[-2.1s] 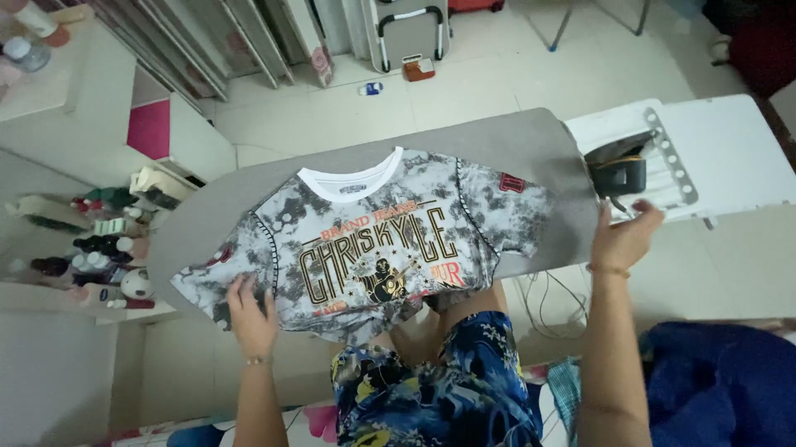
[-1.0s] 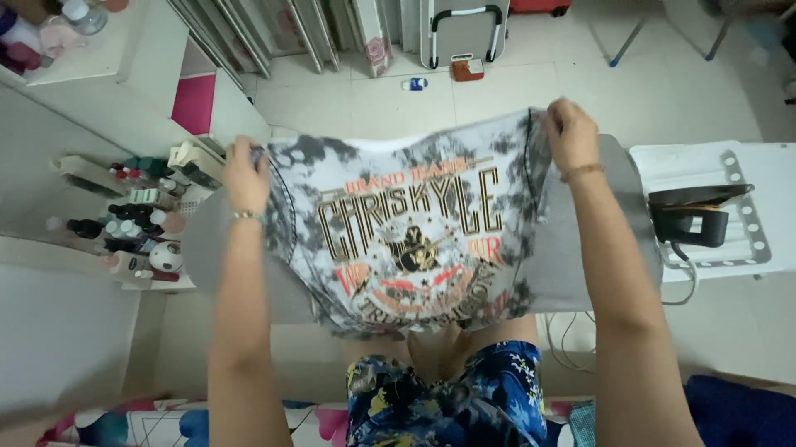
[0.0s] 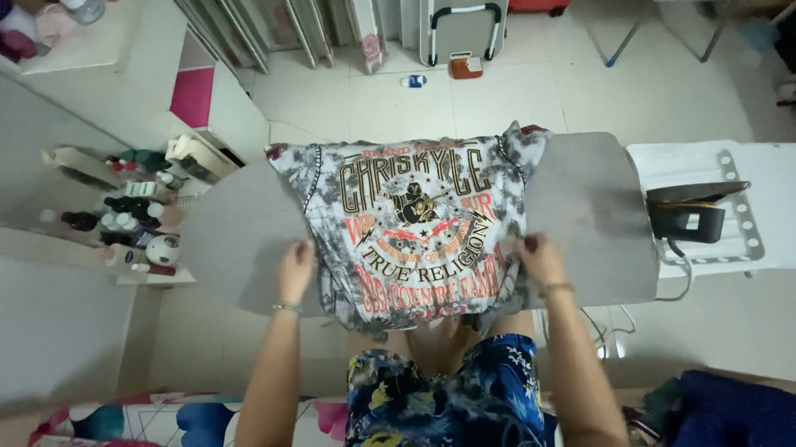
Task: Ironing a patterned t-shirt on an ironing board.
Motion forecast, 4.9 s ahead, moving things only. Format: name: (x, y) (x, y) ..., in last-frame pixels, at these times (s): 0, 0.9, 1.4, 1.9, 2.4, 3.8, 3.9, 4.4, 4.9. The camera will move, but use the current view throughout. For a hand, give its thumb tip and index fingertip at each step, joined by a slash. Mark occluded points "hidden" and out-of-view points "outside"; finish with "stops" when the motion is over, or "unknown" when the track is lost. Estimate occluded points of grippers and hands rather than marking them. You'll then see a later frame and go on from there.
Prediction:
grey and white tie-dye printed t-shirt: (415, 228) (425, 232) (424, 239) (423, 234) (424, 232) (425, 223) (426, 223) (428, 233) (431, 236)
left hand: (309, 242)/(308, 245) (333, 300)/(334, 302) (323, 301)/(302, 298) (289, 318)/(295, 309) (280, 298)/(280, 294) (339, 305)/(333, 307) (342, 301)/(331, 304) (361, 304)/(360, 317) (338, 317)/(343, 325)
right hand: (515, 242)/(525, 239) (529, 281)/(535, 274) (551, 285)/(551, 289) (567, 279)/(562, 284) (565, 257)/(569, 256) (538, 286)/(542, 282) (539, 288)/(540, 290) (563, 284)/(563, 297) (565, 284)/(566, 294)

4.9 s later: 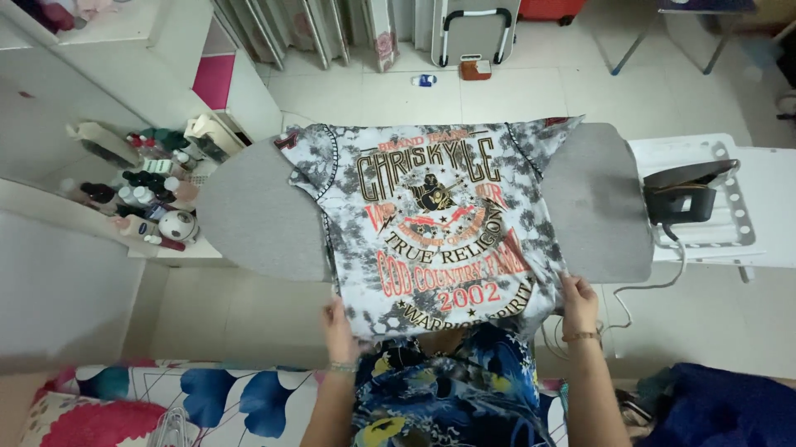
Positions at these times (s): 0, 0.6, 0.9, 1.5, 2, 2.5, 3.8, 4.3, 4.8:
grey and white tie-dye printed t-shirt: (435, 223) (430, 231) (431, 228) (431, 228) (429, 222) (428, 209) stops
black corded clothes iron: (682, 194) (682, 194) (682, 194) (682, 194) (682, 194) (682, 194) (682, 194) (682, 194) (701, 156)
left hand: (343, 293)/(346, 302) (299, 308)/(304, 313) (299, 310)/(311, 323) (289, 205)/(292, 205) (310, 165)/(308, 162) (294, 136)/(282, 143) (318, 256)/(307, 255) (314, 278)/(320, 285) (322, 286)/(323, 302)
right hand: (564, 275)/(564, 285) (571, 281)/(571, 288) (569, 287)/(571, 298) (559, 180)/(573, 179) (545, 125)/(549, 130) (554, 110)/(561, 124) (574, 254)/(575, 259) (638, 261)/(651, 260) (695, 168)/(707, 173)

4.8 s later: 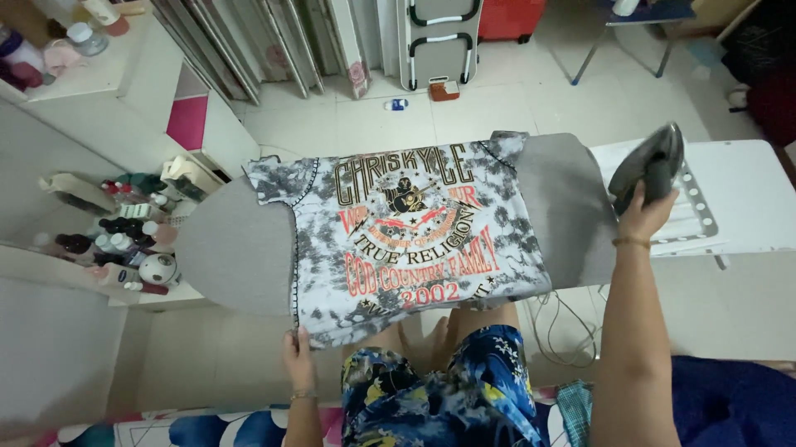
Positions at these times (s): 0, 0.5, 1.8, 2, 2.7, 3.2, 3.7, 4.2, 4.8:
black corded clothes iron: (647, 171) (510, 209) (528, 267) (545, 266) (320, 233) (307, 230) (310, 276) (310, 329) (332, 339)
left hand: (301, 328)/(304, 344) (302, 327)/(304, 344) (301, 331)/(306, 343) (298, 333)/(306, 339) (294, 339)/(305, 341) (297, 339)/(306, 345) (295, 345)/(304, 344) (285, 352)/(298, 363) (290, 347)/(296, 347)
right hand: (647, 180)/(658, 184) (496, 184)/(524, 192) (518, 242)/(540, 251) (542, 231)/(562, 245) (313, 204)/(327, 207) (309, 192)/(314, 206) (303, 249)/(309, 263) (313, 315)/(311, 294) (333, 329)/(339, 321)

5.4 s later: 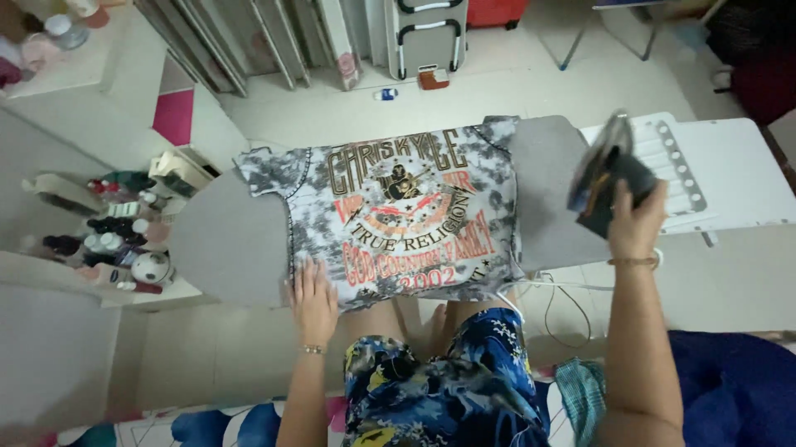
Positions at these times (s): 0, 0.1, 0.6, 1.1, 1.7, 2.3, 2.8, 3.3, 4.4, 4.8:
black corded clothes iron: (609, 178) (647, 175) (673, 159) (662, 175) (650, 182) (662, 170) (642, 178) (638, 179) (633, 158) (633, 158)
left hand: (333, 284)/(321, 258) (337, 283)/(323, 256) (338, 286)/(327, 261) (345, 279)/(334, 256) (353, 264)/(343, 238) (340, 268)/(331, 246) (339, 269)/(331, 248) (319, 270)/(304, 249) (315, 270)/(300, 250) (287, 211)/(281, 201)
right hand: (624, 183)/(637, 187) (668, 179)/(679, 174) (685, 169)/(689, 170) (666, 191)/(692, 188) (653, 192)/(661, 193) (667, 174)/(674, 180) (634, 183)/(644, 193) (627, 188)/(645, 199) (616, 189)/(662, 185) (516, 178)/(525, 166)

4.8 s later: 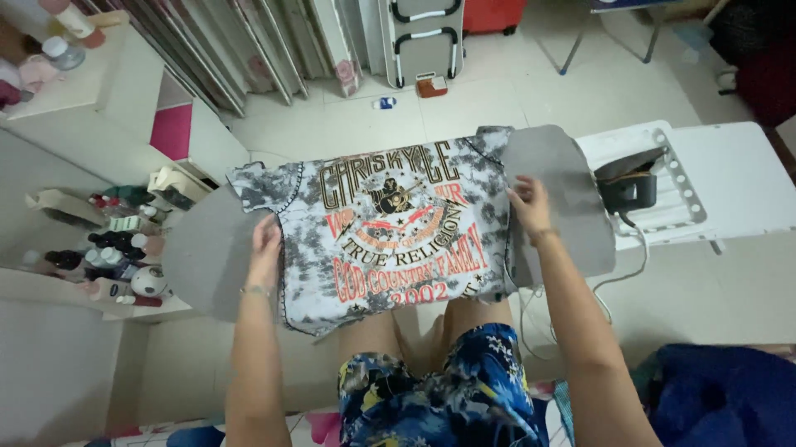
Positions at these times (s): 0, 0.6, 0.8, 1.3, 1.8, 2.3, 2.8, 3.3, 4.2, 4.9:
grey and white tie-dye printed t-shirt: (393, 230) (398, 212) (395, 194) (401, 212) (399, 208) stops
black corded clothes iron: (628, 183) (628, 183) (628, 183) (628, 183) (628, 183) (628, 183) (628, 183) (597, 131) (500, 197) (498, 213)
left hand: (277, 226)/(271, 216) (259, 152)/(252, 138) (263, 132)/(237, 116) (297, 220)/(288, 220) (277, 269)/(277, 276) (279, 282)/(272, 286) (382, 275)/(374, 250) (410, 282)/(421, 269) (412, 285)/(416, 274) (411, 283)/(413, 278)
right hand: (508, 188)/(517, 175) (500, 100)/(495, 83) (490, 79)/(494, 60) (490, 184)/(503, 170) (531, 215)/(530, 218) (529, 239)/(536, 242) (612, 186)/(666, 186) (596, 132)/(620, 140) (481, 194)/(507, 195) (488, 235)/(494, 217)

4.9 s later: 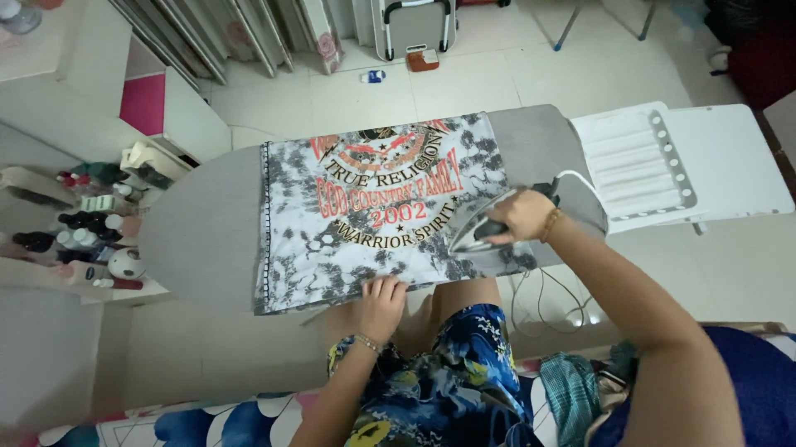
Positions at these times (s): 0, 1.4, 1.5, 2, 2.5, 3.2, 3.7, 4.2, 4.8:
black corded clothes iron: (500, 221) (479, 239) (486, 230) (505, 240) (520, 245) (460, 267) (538, 228) (495, 248) (490, 256)
left hand: (404, 290)/(407, 286) (382, 289)/(384, 289) (380, 290)/(383, 292) (377, 291)/(382, 293) (348, 289)/(348, 278) (338, 301)/(342, 277) (414, 294)/(422, 285) (426, 307)/(431, 297) (333, 298)/(337, 287)
right hand: (487, 240)/(493, 221) (463, 257)/(468, 236) (462, 240)/(478, 223) (486, 256)/(498, 237) (499, 252)/(515, 233) (438, 273)/(452, 259) (526, 214)/(558, 211) (470, 257)/(487, 239) (469, 262)/(485, 247)

